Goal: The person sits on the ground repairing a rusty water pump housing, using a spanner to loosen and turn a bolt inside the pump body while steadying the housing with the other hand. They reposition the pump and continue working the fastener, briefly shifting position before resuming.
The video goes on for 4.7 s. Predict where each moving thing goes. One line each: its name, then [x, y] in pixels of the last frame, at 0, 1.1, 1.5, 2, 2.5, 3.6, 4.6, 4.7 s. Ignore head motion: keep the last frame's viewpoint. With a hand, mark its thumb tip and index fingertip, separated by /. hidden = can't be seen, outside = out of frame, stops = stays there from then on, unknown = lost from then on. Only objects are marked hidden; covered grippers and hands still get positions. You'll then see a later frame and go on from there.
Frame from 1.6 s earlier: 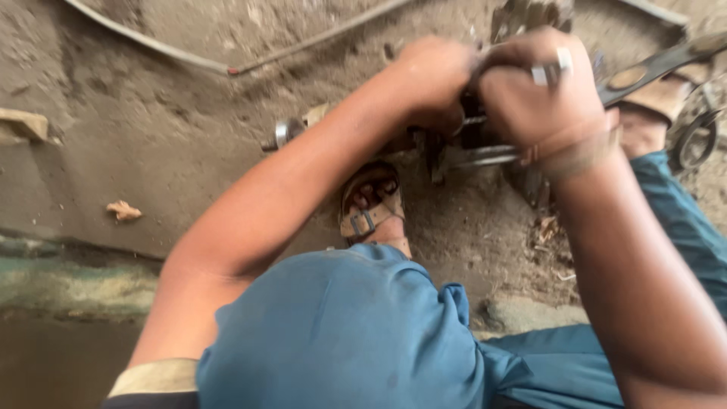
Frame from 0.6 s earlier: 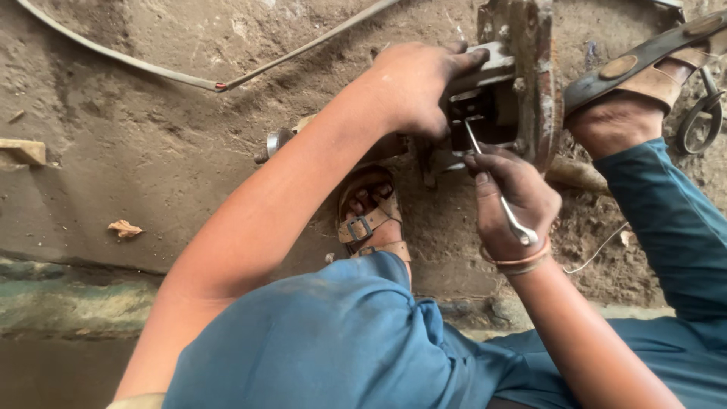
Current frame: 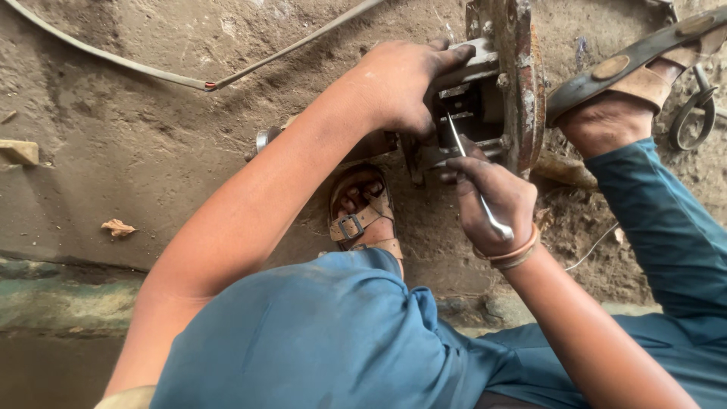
silver ring spanner: [470, 174] [465, 174] [466, 160] outside [487, 160] [438, 169] [448, 178] [472, 170]
rusty pump housing with rotor shaft: [466, 100] [456, 104] [454, 97] [448, 97] [463, 90] [409, 102] [435, 116] [440, 112]
left hand: [418, 126]/[462, 46] [403, 127]/[438, 51] [408, 119]/[433, 51] [411, 97]/[412, 59] [422, 116]/[440, 69] [365, 106]/[387, 46] [398, 146]/[430, 38] [404, 139]/[442, 36]
right hand: [466, 169]/[453, 159] [466, 185]/[450, 165] [461, 155]/[447, 150] [431, 4]/[434, 24] [477, 144]/[465, 130] [436, 199]/[431, 158] [445, 185]/[437, 165] [459, 167]/[450, 154]

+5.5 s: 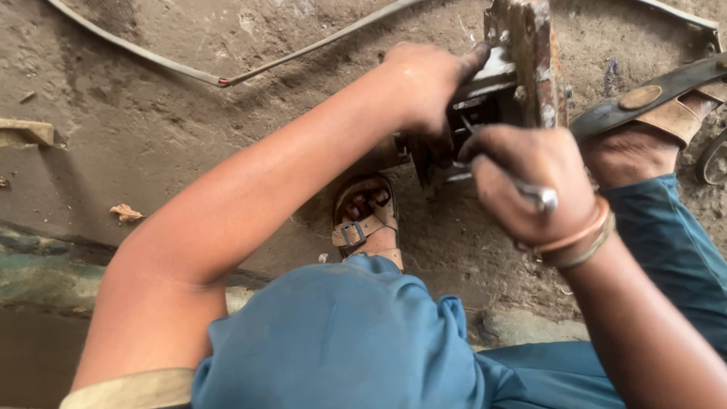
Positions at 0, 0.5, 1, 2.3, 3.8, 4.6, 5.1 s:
silver ring spanner: [511, 174] [535, 65] [561, 93] [524, 250] [516, 195] [517, 199] [506, 102]
rusty pump housing with rotor shaft: [477, 102] [472, 131] [508, 106] [466, 108] [492, 118] [495, 118] [478, 113]
left hand: [440, 147]/[484, 45] [444, 156]/[467, 93] [388, 123]/[370, 54] [479, 83]/[459, 10] [487, 103]/[484, 83] [485, 105]/[486, 84] [459, 92]/[481, 74]
right hand: [490, 152]/[470, 151] [480, 70]/[466, 62] [587, 71]/[574, 83] [515, 245]/[513, 230] [485, 175]/[478, 165] [480, 172]/[479, 163] [471, 117]/[473, 119]

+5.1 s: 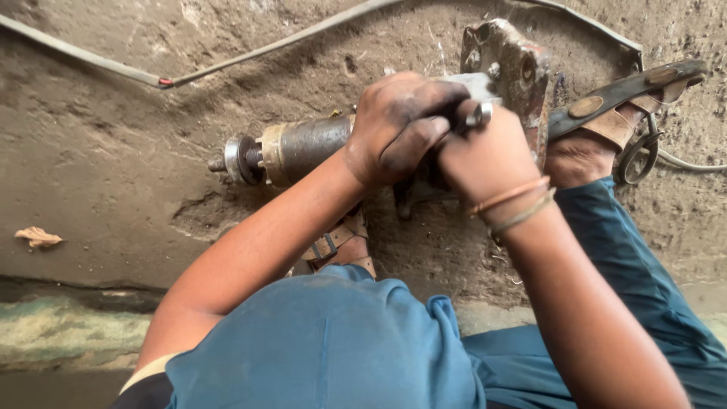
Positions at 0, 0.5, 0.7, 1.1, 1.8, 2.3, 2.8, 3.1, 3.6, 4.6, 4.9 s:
silver ring spanner: [477, 117] [468, 138] [471, 146] [457, 182] [557, 221] [554, 253] [550, 285] [581, 262] [530, 260] [537, 126] [604, 218]
rusty pump housing with rotor shaft: [449, 125] [446, 122] [447, 123] [437, 130] [421, 128] [420, 122] [422, 177] [421, 171] [418, 163] [396, 156] [392, 152]
left hand: [443, 114]/[458, 92] [431, 124]/[455, 84] [430, 121]/[451, 86] [423, 123]/[447, 93] [355, 221]/[349, 192] [394, 189]/[393, 181] [394, 201]/[391, 188] [390, 139]/[373, 148] [379, 214]/[380, 201] [362, 129]/[344, 151] [365, 119]/[339, 144]
right hand: [444, 131]/[445, 132] [441, 134]/[447, 130] [446, 131]/[454, 122] [441, 168]/[448, 145] [529, 206]/[532, 182] [473, 175]/[491, 150] [457, 241]/[480, 219] [469, 180]/[496, 186] [442, 235]/[498, 206] [508, 129]/[508, 145] [654, 214]/[601, 202]

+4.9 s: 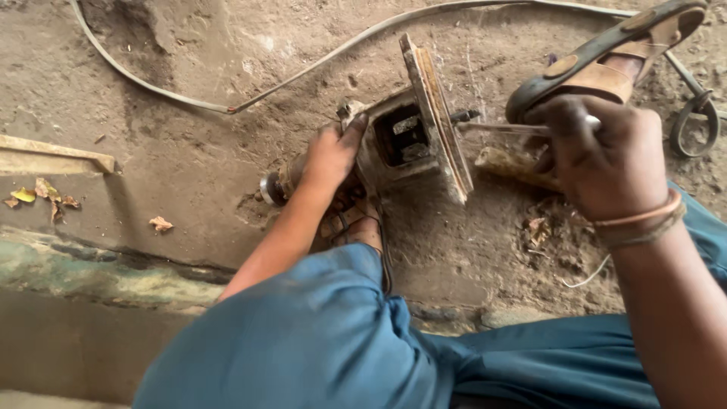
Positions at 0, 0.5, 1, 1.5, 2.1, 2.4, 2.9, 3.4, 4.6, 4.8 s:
silver ring spanner: [526, 130] [460, 191] [411, 187] [407, 169] [411, 149] [399, 128] [406, 175] [406, 170] [418, 164] [411, 149]
left hand: [361, 115]/[350, 142] [364, 104]/[330, 94] [362, 128]/[351, 100] [363, 117]/[356, 114] [367, 122]/[363, 115] [365, 117]/[366, 113] [367, 120]/[369, 112] [363, 122]/[363, 114] [377, 161]/[372, 109] [376, 153]/[371, 101]
right hand: [551, 106]/[532, 122] [465, 218]/[470, 207] [406, 209]/[414, 182] [405, 184]/[408, 163] [402, 149]/[402, 134] [388, 126]/[391, 116] [405, 193]/[405, 165] [402, 186]/[405, 167] [404, 140]/[401, 140] [401, 129]/[395, 126]

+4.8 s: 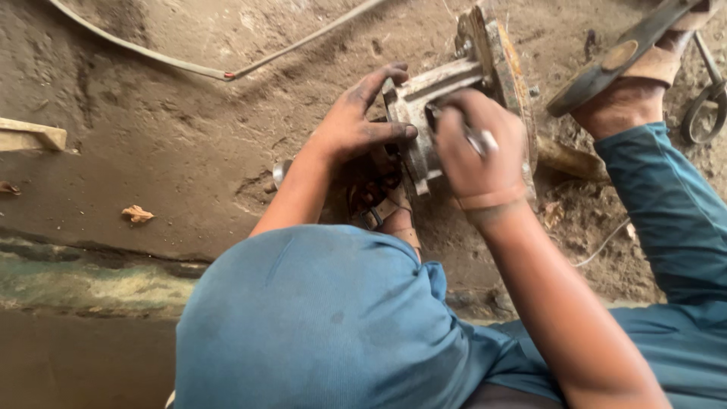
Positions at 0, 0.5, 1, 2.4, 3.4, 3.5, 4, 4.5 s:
silver ring spanner: [468, 136] [459, 166] [444, 140] [454, 169] [460, 148] [459, 151] [453, 144] [457, 140]
rusty pump housing with rotor shaft: [429, 116] [440, 122] [433, 112] [443, 120] stops
right hand: [458, 113]/[450, 108] [453, 172]/[445, 149] [431, 131]/[430, 130] [449, 169]/[452, 141] [466, 176]/[471, 180] [466, 176]/[468, 179] [465, 171]/[469, 176] [468, 171]/[474, 174]

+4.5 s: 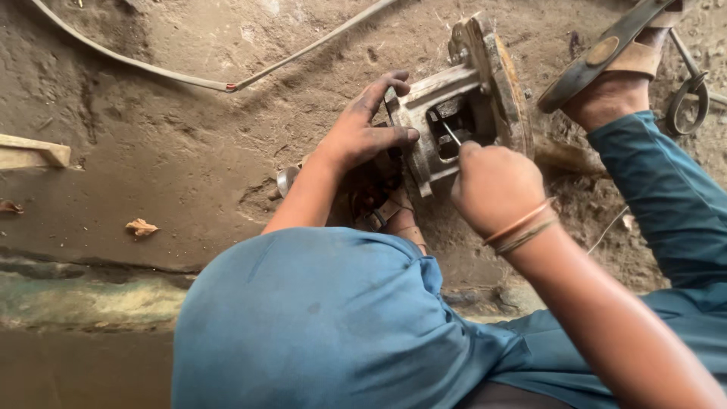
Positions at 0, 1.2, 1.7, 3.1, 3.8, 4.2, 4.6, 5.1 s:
silver ring spanner: [454, 139] hidden [440, 122] [455, 147] [476, 148] [487, 89] [464, 132] [454, 135]
rusty pump housing with rotor shaft: [441, 125] [426, 118] [434, 115] [434, 126] [467, 111] [460, 110] [446, 112] [433, 117]
left hand: [412, 136]/[404, 88] [405, 134]/[401, 94] [408, 133]/[405, 90] [401, 138]/[399, 80] [407, 172]/[393, 131] [407, 170]/[391, 121] [431, 172]/[377, 76] [411, 174]/[370, 77]
right hand: [467, 168]/[473, 170] [447, 129]/[456, 127] [443, 158]/[455, 163] [466, 177]/[464, 165] [481, 173]/[483, 164] [507, 98]/[508, 102] [474, 159]/[486, 160] [468, 163]/[469, 161]

